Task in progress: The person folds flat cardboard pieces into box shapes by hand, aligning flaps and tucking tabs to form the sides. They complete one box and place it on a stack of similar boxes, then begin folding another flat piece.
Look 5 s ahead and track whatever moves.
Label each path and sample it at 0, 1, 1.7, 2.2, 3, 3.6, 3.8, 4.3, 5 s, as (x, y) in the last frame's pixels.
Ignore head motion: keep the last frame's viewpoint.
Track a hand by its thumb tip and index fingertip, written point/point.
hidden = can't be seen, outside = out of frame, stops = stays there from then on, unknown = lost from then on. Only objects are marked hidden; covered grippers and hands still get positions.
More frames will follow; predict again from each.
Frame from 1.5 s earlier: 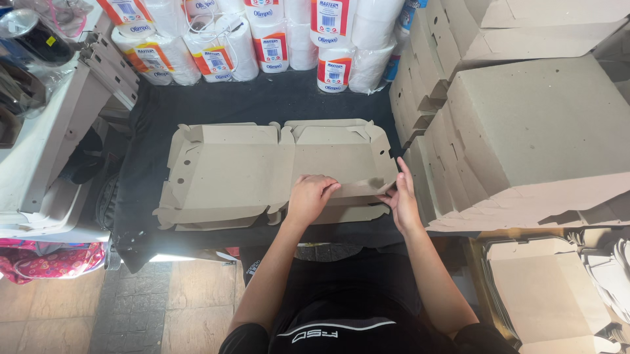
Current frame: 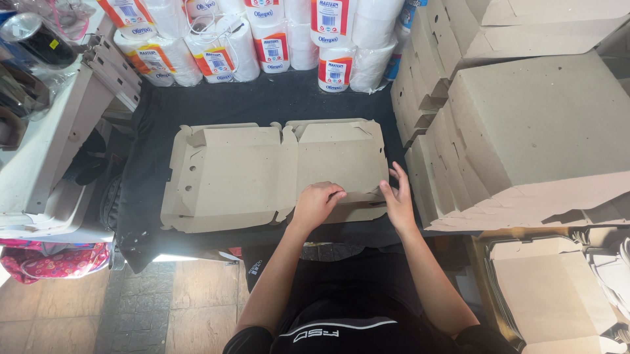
left hand: (344, 193)/(344, 194) (363, 225)/(366, 221) (364, 233)/(366, 230) (363, 231)/(364, 229) (364, 238)/(367, 231) (338, 210)/(336, 207) (340, 199)/(340, 196) (309, 205)/(308, 194) (282, 210)/(284, 206)
right hand: (382, 180)/(394, 162) (381, 139)/(388, 129) (392, 138)/(388, 133) (380, 135)/(372, 138) (372, 142)/(379, 135) (397, 138)/(382, 139) (371, 168)/(364, 167) (356, 188)/(352, 182) (315, 193)/(315, 179)

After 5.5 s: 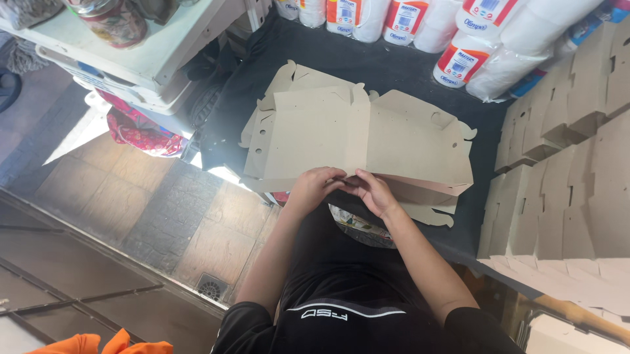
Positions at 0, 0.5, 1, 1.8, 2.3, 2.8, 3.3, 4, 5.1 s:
brown cardboard pizza box: (358, 138) (344, 141) (338, 149) (350, 142) (357, 139) (363, 139) (375, 141) (388, 145) (400, 144)
left hand: (342, 184)/(344, 176) (311, 183)/(313, 178) (321, 180)/(321, 178) (340, 170)/(341, 162) (346, 175)/(351, 168) (346, 165)/(350, 158) (332, 158)/(317, 134) (372, 186)/(373, 145) (394, 192)/(375, 142)
right hand: (355, 171)/(351, 169) (343, 171)/(336, 164) (340, 167)/(335, 165) (343, 170)/(343, 174) (344, 173)/(346, 174) (358, 169)/(355, 170) (384, 177)/(375, 178) (396, 192)/(389, 189) (392, 191)/(395, 175)

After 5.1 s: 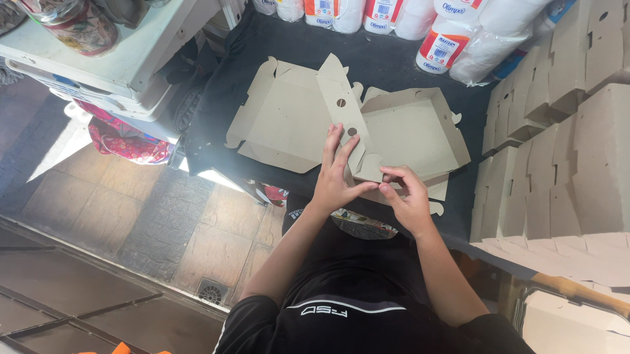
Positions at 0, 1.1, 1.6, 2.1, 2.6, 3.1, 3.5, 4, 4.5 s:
brown cardboard pizza box: (384, 136) (395, 139) (404, 141) (405, 144) (403, 142) (403, 139) stops
left hand: (381, 185)/(359, 136) (397, 209)/(396, 178) (405, 221)/(406, 191) (399, 211)/(400, 182) (399, 207)/(402, 176) (399, 204)/(403, 171) (398, 204)/(402, 167) stops
right hand: (380, 184)/(382, 168) (421, 81)/(420, 64) (427, 63)/(418, 52) (420, 85)/(418, 76) (411, 101)/(415, 80) (406, 99)/(415, 77) (404, 100)/(415, 79) (410, 98)/(419, 80) (410, 98)/(419, 81)

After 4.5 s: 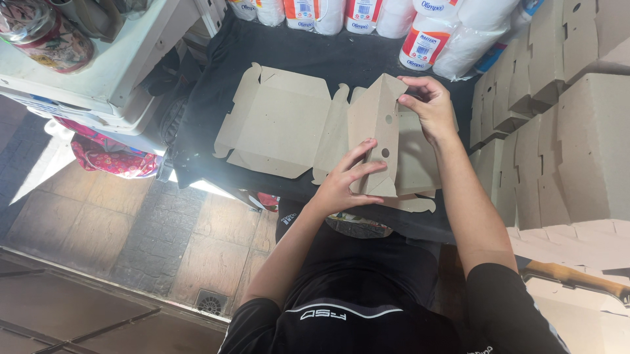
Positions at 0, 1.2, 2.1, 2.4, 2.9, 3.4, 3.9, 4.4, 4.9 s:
brown cardboard pizza box: (388, 136) (396, 139) (365, 145) (362, 147) (367, 144) (367, 129) (371, 129) (367, 129) (366, 129)
left hand: (385, 201)/(388, 164) (377, 194)/(377, 155) (314, 164)/(296, 150) (299, 184)/(289, 163) (289, 178)/(271, 165) (285, 162)/(247, 127) (268, 164)/(288, 145) (282, 148)/(289, 141) (296, 153)/(294, 143)
right hand: (394, 97)/(402, 79) (413, 88)/(417, 74) (380, 129)/(381, 116) (369, 119)/(371, 104) (378, 96)/(378, 92) (387, 90)/(371, 90) (379, 86)/(372, 80) (376, 94)/(362, 96) (373, 95)/(361, 94)

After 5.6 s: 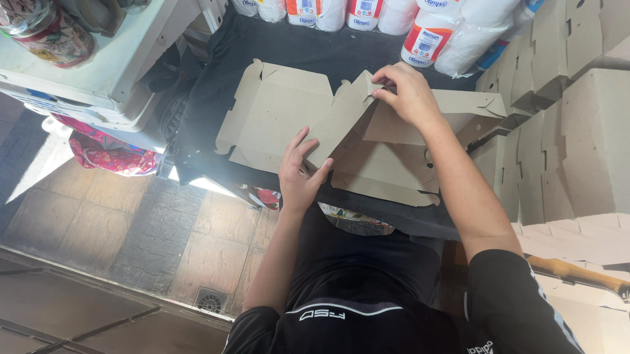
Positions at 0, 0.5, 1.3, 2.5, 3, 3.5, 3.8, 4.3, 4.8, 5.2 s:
brown cardboard pizza box: (377, 121) (379, 119) (372, 116) (385, 128) (386, 116) (405, 120) (404, 120) (400, 122) (375, 119) (413, 111)
left hand: (330, 158)/(317, 142) (332, 152)/(316, 134) (305, 146)/(290, 125) (318, 182)/(290, 147) (330, 168)/(303, 140) (371, 174)/(349, 143) (375, 179)/(362, 149) (386, 197)/(366, 155) (342, 167)/(329, 152) (339, 166)/(327, 135)
right hand: (374, 92)/(373, 83) (371, 93)/(374, 82) (396, 86)/(397, 79) (432, 176)/(454, 157) (418, 175)/(440, 157) (378, 183)/(414, 159) (367, 187)/(404, 161) (389, 181)/(392, 162) (390, 189)/(402, 171) (448, 191)/(485, 166)

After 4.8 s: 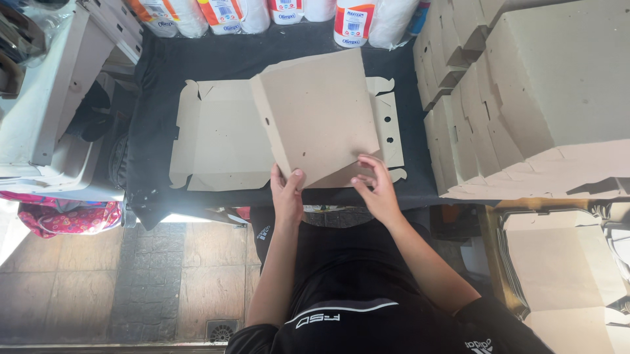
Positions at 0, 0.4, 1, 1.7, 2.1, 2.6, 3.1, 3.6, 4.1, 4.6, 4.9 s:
brown cardboard pizza box: (317, 116) (335, 106) (511, 104) (621, 101) outside (602, 69) stops
flat cardboard box blank: (236, 136) (236, 136) (236, 136) (236, 136) (236, 136) (236, 136) (293, 134) stops
left hand: (300, 171)/(285, 158) (290, 174)/(273, 145) (401, 187)/(401, 113) (549, 157)/(523, 79) (565, 131)/(543, 66) (447, 164)/(449, 156) (368, 198)/(374, 166) (362, 175)/(363, 174) (361, 170)/(361, 171) (354, 157)/(353, 161) (356, 165)/(357, 164)
right hand: (352, 180)/(358, 159) (401, 169)/(429, 137) (603, 205)/outside outside outside outside (494, 163)/(500, 151) (398, 147)/(404, 137) (400, 163)/(399, 149) (402, 153)/(402, 141) (402, 146)/(404, 137)

